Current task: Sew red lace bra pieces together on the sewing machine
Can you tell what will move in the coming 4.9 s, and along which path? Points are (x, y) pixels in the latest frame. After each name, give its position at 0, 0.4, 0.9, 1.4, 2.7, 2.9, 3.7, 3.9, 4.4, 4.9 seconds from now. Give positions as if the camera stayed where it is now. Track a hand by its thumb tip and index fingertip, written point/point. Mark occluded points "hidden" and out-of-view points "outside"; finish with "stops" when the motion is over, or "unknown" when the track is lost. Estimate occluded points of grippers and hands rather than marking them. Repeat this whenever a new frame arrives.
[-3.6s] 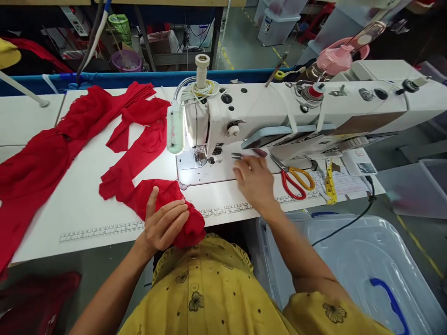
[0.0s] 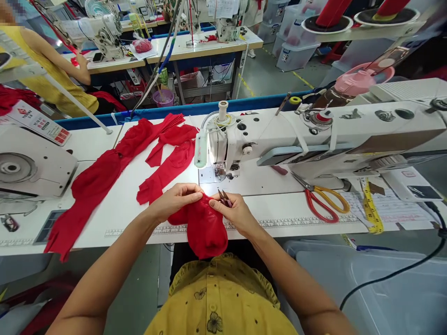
red lace bra: (204, 223) (204, 228) (128, 186) (177, 196) (177, 176) stops
small thread snips: (225, 198) (221, 201) (179, 189) (246, 182) hidden hidden hidden hidden hidden hidden
left hand: (209, 194)/(202, 201) (204, 202)/(200, 206) (154, 191)/(159, 188) (215, 208)/(214, 200) (205, 186)/(215, 183) unknown
right hand: (209, 202)/(209, 206) (204, 204)/(203, 205) (164, 182)/(156, 182) (240, 187)/(243, 176) (226, 188)/(216, 181) (226, 187)/(214, 177) (226, 188)/(214, 180) stops

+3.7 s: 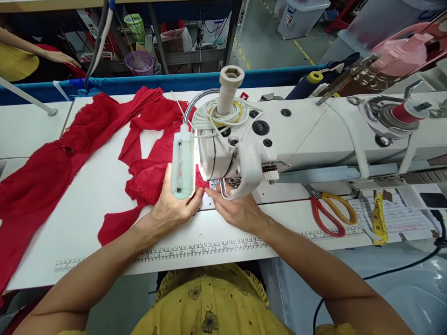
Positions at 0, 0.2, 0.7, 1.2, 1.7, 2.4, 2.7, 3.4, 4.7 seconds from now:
left hand: (193, 199)/(203, 195) (189, 196)/(199, 198) (186, 197)/(202, 190) (194, 196)/(204, 184) (190, 195)/(205, 186) (192, 197)/(204, 188) (189, 196)/(202, 191) (194, 192)/(203, 187) (184, 196)/(203, 189)

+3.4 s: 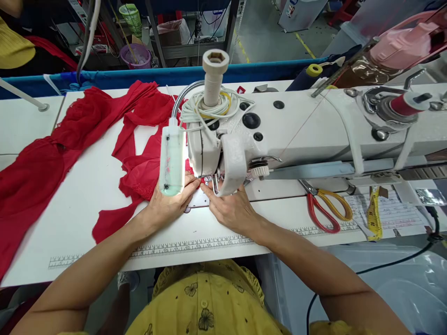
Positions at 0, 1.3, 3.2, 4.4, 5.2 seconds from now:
left hand: (190, 189)/(198, 184) (179, 193)/(198, 185) (185, 191)/(204, 186) (184, 192)/(205, 186) (182, 189)/(203, 181)
right hand: (213, 198)/(202, 183) (211, 198)/(199, 184) (289, 173)/(286, 179) (224, 196)/(220, 193) (226, 195)/(227, 204)

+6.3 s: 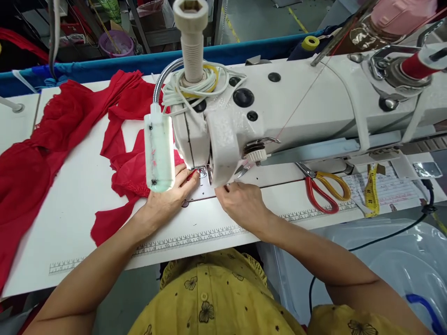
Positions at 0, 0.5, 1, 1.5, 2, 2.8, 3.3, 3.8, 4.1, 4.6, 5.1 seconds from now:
red lace bra: (133, 177) (131, 177) (132, 176) (131, 177) (153, 200) (199, 251) (205, 209) (205, 209) (201, 206) (200, 204) (200, 202)
awl with mauve handle: (215, 187) hidden hidden hidden hidden hidden (285, 165) stops
right hand: (231, 189)/(222, 189) (223, 189)/(224, 194) (226, 171)/(220, 176) (228, 171)/(225, 171) (270, 167)/(266, 163) (257, 218)/(248, 213) (218, 211)/(211, 206) (211, 188)/(208, 187) (205, 186)/(205, 188) (203, 199)/(200, 194) (205, 196)/(202, 189)

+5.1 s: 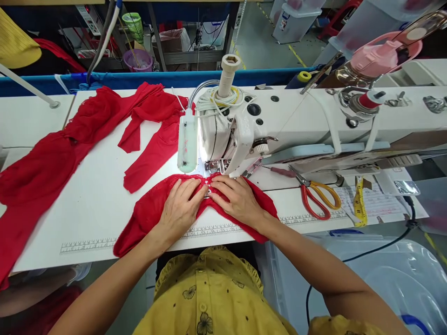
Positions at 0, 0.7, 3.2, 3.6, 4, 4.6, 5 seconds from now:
left hand: (197, 198)/(207, 186) (199, 193)/(207, 187) (187, 221)/(191, 212) (195, 211)/(203, 204) (205, 195)/(209, 188) (203, 195)/(209, 188) (206, 197)/(202, 178)

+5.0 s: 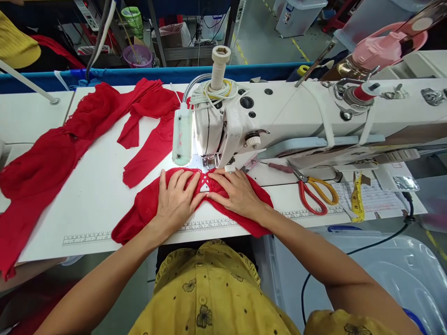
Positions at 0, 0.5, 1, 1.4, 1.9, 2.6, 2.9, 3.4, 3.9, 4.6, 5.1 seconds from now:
left hand: (204, 192)/(200, 173) (203, 193)/(198, 173) (203, 193)/(197, 173) (203, 193)/(198, 172) (203, 194)/(198, 173) (204, 191)/(204, 178) (203, 197)/(201, 176) (203, 197)/(202, 175) (203, 197)/(203, 178) (201, 197)/(203, 181) (203, 201)/(202, 179)
right hand: (208, 194)/(208, 176) (210, 198)/(210, 174) (210, 199)/(212, 175) (210, 200)/(210, 174) (209, 199)/(204, 179) (211, 194)/(205, 183) (210, 202)/(208, 179) (211, 203)/(207, 178) (212, 202)/(205, 182) stops

